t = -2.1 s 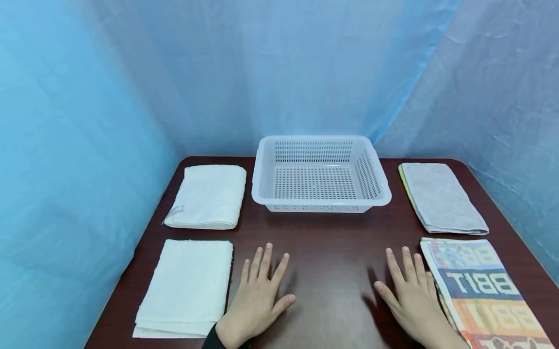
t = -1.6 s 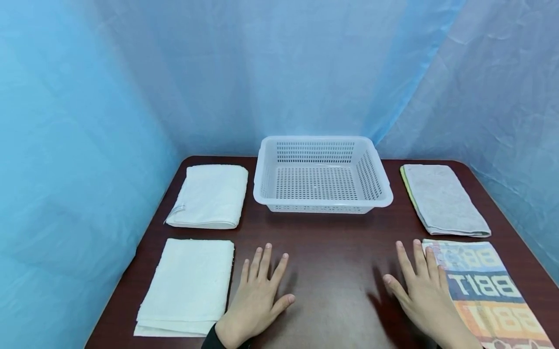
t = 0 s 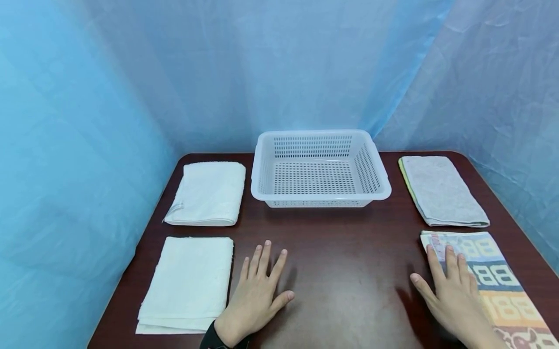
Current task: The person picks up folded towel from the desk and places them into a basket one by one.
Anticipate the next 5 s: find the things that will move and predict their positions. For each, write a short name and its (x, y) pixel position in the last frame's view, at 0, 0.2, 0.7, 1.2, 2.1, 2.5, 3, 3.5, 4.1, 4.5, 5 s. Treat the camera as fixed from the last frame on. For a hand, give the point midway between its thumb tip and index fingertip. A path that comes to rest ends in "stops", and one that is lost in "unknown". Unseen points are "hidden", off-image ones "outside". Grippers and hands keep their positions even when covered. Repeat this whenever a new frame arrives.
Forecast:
right hand: (423, 257) (430, 257) (440, 257) (455, 261) (472, 268) (473, 274) (481, 278) (487, 284) (485, 290) (481, 292) (480, 295)

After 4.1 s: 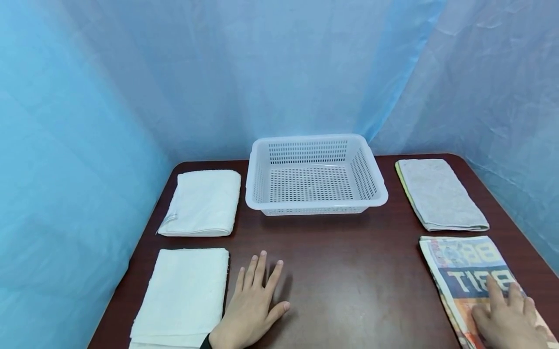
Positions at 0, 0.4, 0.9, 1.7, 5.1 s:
colorful striped folded towel with lettering: (484, 293) (484, 293) (484, 293) (483, 295) (445, 296)
right hand: (488, 296) (484, 298) (483, 301) (487, 300) (451, 301)

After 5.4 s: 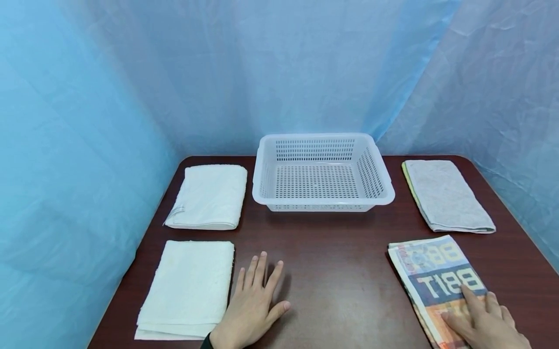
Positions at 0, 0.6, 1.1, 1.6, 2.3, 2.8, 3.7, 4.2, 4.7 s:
colorful striped folded towel with lettering: (447, 297) (443, 295) (438, 293) (434, 292) (427, 291) (423, 291) (413, 290) (409, 290) (404, 289)
right hand: (453, 302) (447, 302) (439, 299) (436, 297) (429, 294) (424, 294) (409, 292) (405, 291) (401, 292)

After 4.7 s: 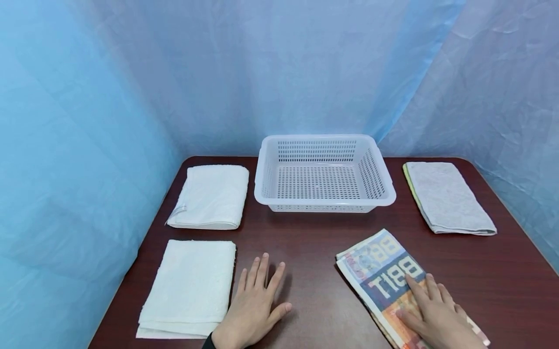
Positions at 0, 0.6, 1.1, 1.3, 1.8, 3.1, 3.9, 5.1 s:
colorful striped folded towel with lettering: (404, 290) (401, 290) (399, 290) (398, 290) (391, 290) (378, 292) (372, 293) (353, 297)
right hand: (401, 293) (398, 292) (395, 292) (394, 292) (389, 292) (376, 295) (370, 296) (353, 300)

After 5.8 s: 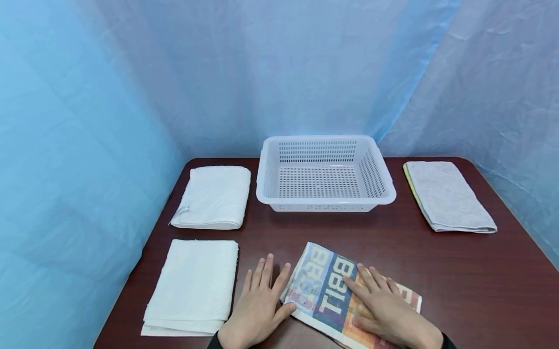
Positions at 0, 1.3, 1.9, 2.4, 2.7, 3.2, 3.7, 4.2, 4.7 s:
colorful striped folded towel with lettering: (348, 298) (336, 302) stops
left hand: (294, 282) (295, 282) (297, 284) (306, 289) (306, 288) (300, 281) stops
right hand: (349, 299) (332, 303) (330, 303) (330, 303) (334, 290) (358, 282) (363, 284) stops

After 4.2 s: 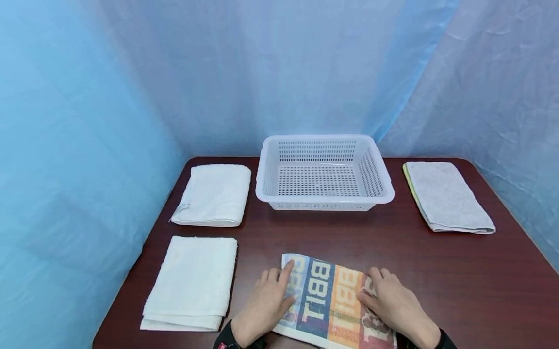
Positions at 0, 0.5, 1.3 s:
right hand: (363, 288) (360, 286) (359, 275)

